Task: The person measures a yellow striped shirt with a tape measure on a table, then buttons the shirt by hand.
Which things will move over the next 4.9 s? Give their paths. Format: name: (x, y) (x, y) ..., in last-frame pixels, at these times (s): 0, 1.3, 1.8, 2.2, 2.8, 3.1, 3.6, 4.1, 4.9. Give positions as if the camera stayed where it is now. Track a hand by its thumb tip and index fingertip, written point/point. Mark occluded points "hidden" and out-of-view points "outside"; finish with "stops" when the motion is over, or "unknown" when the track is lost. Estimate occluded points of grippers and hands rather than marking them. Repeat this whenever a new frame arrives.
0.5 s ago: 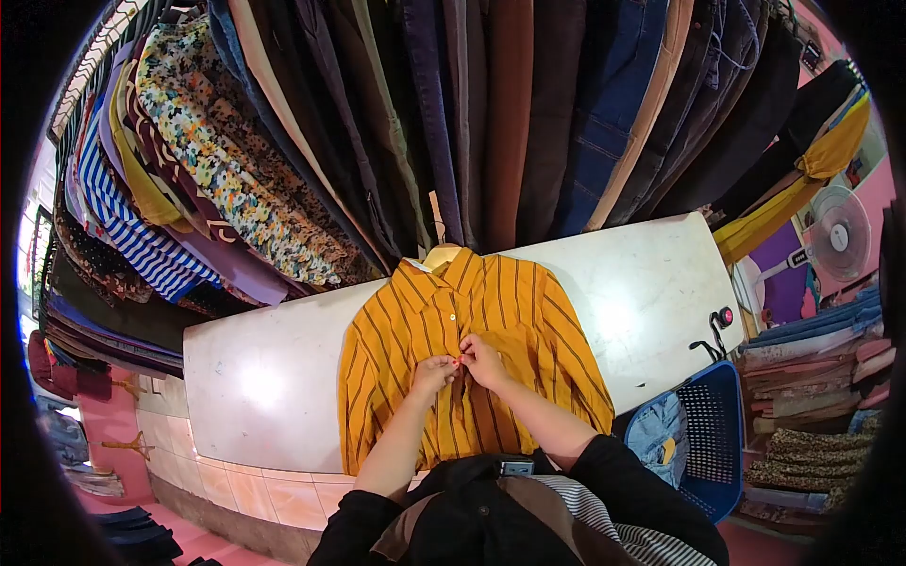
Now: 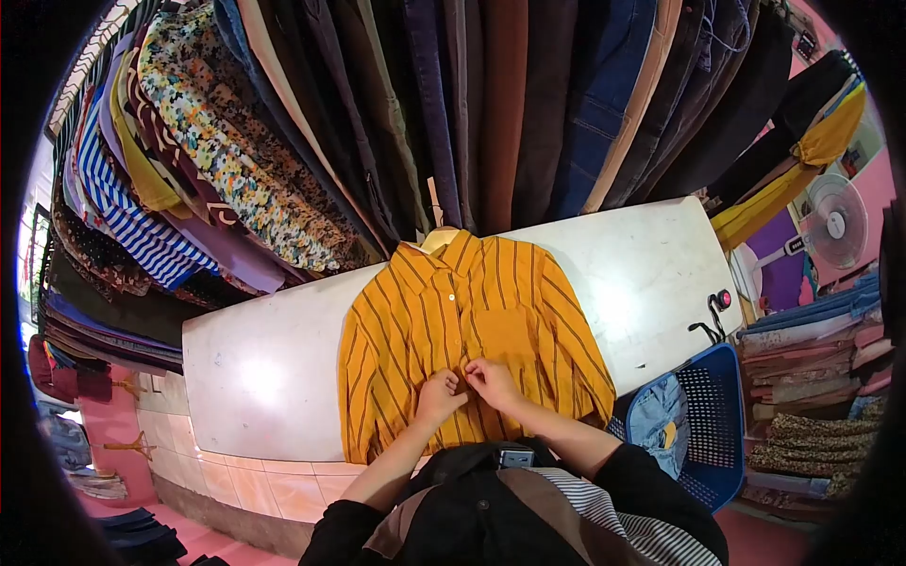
left hand: (465, 394)/(455, 386) (462, 393)/(460, 390) (462, 391)/(459, 388) (463, 391)/(459, 388) (463, 385)/(463, 383) (450, 414)/(436, 396) (435, 370)/(416, 346) (467, 393)/(457, 381) (463, 409)/(462, 406)
right hand: (469, 375)/(470, 368) (473, 384)/(469, 380) (472, 386)/(470, 384) (470, 384)/(471, 382) (473, 384)/(477, 376) (509, 394)/(514, 374) (511, 350)/(514, 321) (484, 381)/(480, 370) (483, 404)/(482, 401)

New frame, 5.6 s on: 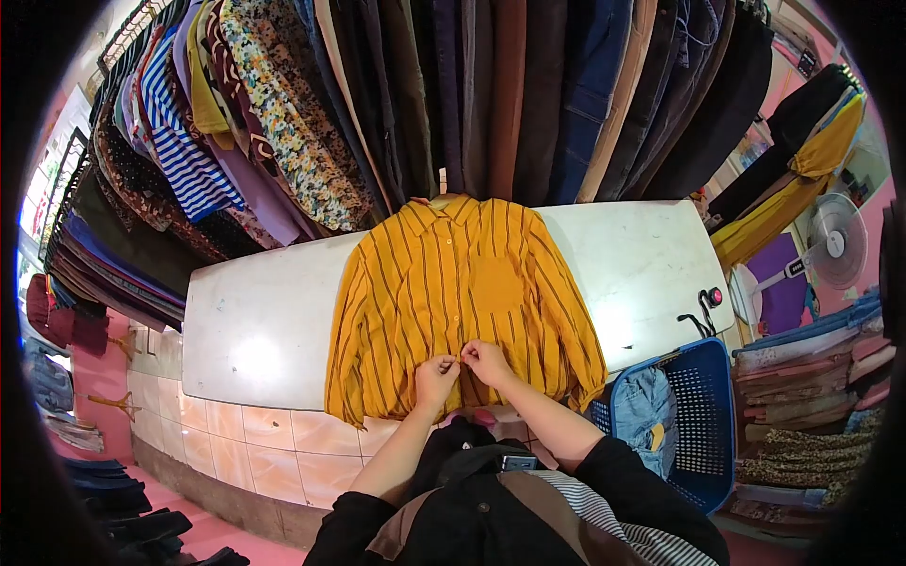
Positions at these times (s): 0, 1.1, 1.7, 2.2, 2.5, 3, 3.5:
yellow striped shirt: (456, 304) (457, 305) (459, 307) (457, 310) (459, 315) (457, 321) (459, 322)
left hand: (455, 363)/(452, 360) (457, 360)/(456, 358) (466, 401)/(459, 398) (455, 404)/(451, 393) (463, 409)/(459, 394) (461, 405)/(461, 397) (467, 406)/(464, 400)
right hand: (465, 357)/(465, 353) (469, 357)/(473, 350) (480, 398)/(477, 389) (474, 402)/(474, 397) (471, 404)/(470, 400) (468, 399)/(470, 397) (472, 395)/(476, 394)

